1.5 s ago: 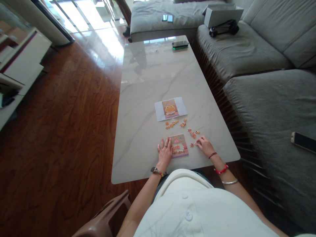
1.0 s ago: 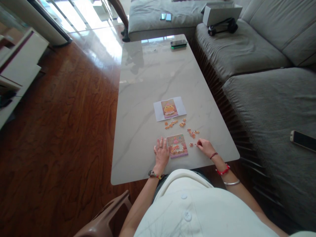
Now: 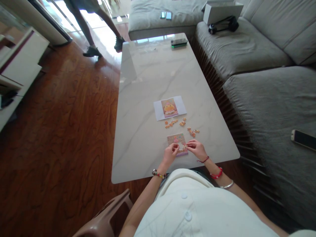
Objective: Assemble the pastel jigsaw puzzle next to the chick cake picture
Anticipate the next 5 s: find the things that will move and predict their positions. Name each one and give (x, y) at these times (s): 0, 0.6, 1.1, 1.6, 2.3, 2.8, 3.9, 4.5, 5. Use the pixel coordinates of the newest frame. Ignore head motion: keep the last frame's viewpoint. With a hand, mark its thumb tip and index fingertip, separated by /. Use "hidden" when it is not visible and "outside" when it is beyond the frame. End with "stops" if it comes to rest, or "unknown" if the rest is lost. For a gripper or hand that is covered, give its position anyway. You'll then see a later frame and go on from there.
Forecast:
small pastel jigsaw piece: (184, 146) (183, 147) (187, 148) (183, 145) (189, 132) (177, 114) (177, 116) (181, 130) (185, 145)
left hand: (179, 148)/(179, 147) (183, 149)/(182, 148) (175, 150)/(174, 150) (176, 149)/(176, 148) (177, 139)/(178, 137) (169, 120)/(169, 119) (168, 122)/(167, 120) (170, 138)/(171, 136) (175, 152)/(174, 149)
right hand: (187, 147)/(186, 146) (185, 151)/(184, 145) (187, 148)/(187, 148) (184, 147)/(183, 146) (190, 133)/(189, 133) (178, 115)/(177, 116) (179, 117)/(178, 118) (182, 131)/(181, 132) (187, 146)/(185, 147)

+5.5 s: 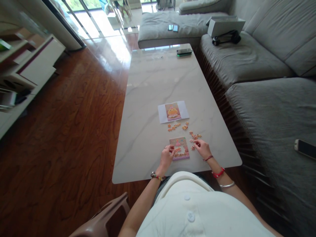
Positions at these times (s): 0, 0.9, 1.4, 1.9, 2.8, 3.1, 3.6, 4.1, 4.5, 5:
pink and orange jigsaw piece: hidden (196, 140) (193, 144) (184, 149) (182, 149) (183, 149) (183, 150) (183, 150) hidden hidden
orange jigsaw piece: hidden hidden hidden hidden hidden hidden hidden (192, 141) (190, 141) (178, 150)
left hand: (175, 151)/(175, 148) (174, 151)/(174, 150) (173, 152)/(174, 150) (174, 151)/(175, 149) (179, 160)/(184, 155) (180, 160)/(184, 155) (180, 160)/(186, 155) (171, 152)/(174, 147) (174, 147)/(177, 143) (174, 157)/(176, 152)
right hand: (195, 145)/(193, 143) (197, 142)/(197, 144) (192, 144)/(195, 146) (187, 152)/(184, 151) (184, 151)/(183, 152) (184, 151)/(183, 152) (188, 154)/(183, 150) (193, 150)/(193, 149) (191, 141)/(191, 141) (180, 153)/(180, 155)

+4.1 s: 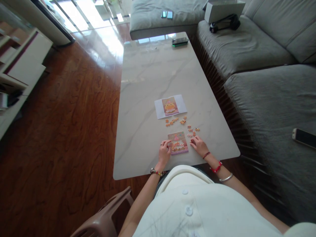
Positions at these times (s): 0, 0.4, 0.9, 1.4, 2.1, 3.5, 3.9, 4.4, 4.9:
orange jigsaw piece: (190, 136) (189, 135) (176, 145) (178, 145) (178, 145) (178, 146) (178, 147) hidden hidden
left hand: (169, 147)/(172, 142) (172, 142)/(175, 138) (172, 152)/(175, 147) (173, 154)/(177, 147) (173, 155)/(178, 148) (174, 153)/(179, 149) (174, 153)/(178, 150) (169, 117)/(170, 116) (164, 118)/(164, 116)
right hand: (191, 144)/(191, 143) (189, 136)/(189, 136) (178, 148)/(178, 149) (180, 148)/(178, 147) (181, 149)/(178, 148) (183, 151)/(179, 149) (183, 148)/(179, 148) (181, 109)/(179, 112) (179, 111)/(178, 113)

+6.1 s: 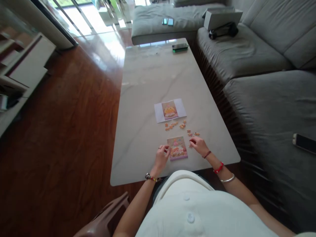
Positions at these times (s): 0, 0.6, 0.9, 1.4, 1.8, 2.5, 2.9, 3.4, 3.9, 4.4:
orange and cream jigsaw piece: hidden (194, 137) (192, 139) (185, 144) (179, 144) (178, 146) (177, 147) (180, 146) stops
left hand: (169, 149)/(170, 148) (170, 150)/(172, 148) (172, 152)/(173, 149) (173, 153)/(175, 150) (173, 150)/(175, 147) (176, 148)/(177, 148) (175, 148)/(176, 148) (174, 151)/(175, 148) (177, 156)/(180, 150) (178, 156)/(181, 151)
right hand: (191, 141)/(190, 142) (194, 139)/(194, 138) (193, 140)/(194, 140) (185, 146)/(184, 145) (181, 148)/(179, 144) (181, 149)/(179, 146) (180, 148)/(178, 147) (182, 148)/(181, 148) (183, 149)/(182, 150) (184, 155)/(180, 150)

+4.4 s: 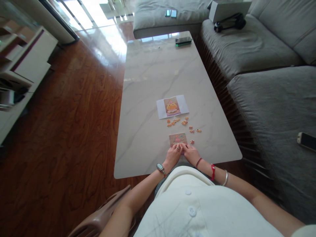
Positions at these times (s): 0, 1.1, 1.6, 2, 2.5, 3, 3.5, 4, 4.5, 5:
dark pink jigsaw piece: (192, 142) (192, 142) (192, 142) (193, 138) (189, 139) (186, 140) (182, 140) (183, 141) (183, 143) hidden
left hand: (179, 152)/(182, 147) (177, 155)/(181, 147) (177, 155)/(181, 146) (177, 155)/(180, 146) (177, 153)/(173, 143) (176, 152)/(172, 141) (178, 151)/(174, 140) (178, 151)/(178, 144) (174, 148)/(172, 140) (175, 150)/(171, 141)
right hand: (185, 151)/(181, 147) (194, 140)/(192, 136) (192, 141)/(192, 139) (194, 140)/(190, 135) (192, 140)/(189, 139) (188, 141)/(186, 141) (183, 141)/(181, 142) (185, 142)/(185, 141) (191, 141)/(191, 141) (192, 139)/(192, 139)

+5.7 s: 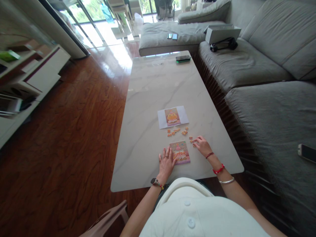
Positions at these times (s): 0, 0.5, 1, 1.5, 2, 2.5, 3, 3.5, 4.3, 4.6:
yellow jigsaw piece with dark spot: (199, 141) (199, 141) (199, 141) (198, 142) (183, 146) (180, 148) (182, 148) (181, 147) (187, 144) (187, 144)
left hand: (175, 159)/(172, 150) (173, 158)/(170, 149) (172, 156)/(169, 147) (169, 154)/(166, 146) (175, 157)/(175, 149) stops
right hand: (195, 143)/(194, 143) (188, 152)/(186, 148) (196, 146)/(194, 143) (199, 142)/(198, 143) (186, 149)/(183, 148) (182, 149)/(180, 150) (184, 148)/(181, 150) (183, 149)/(180, 151) (190, 144)/(188, 145) (189, 147)/(186, 146)

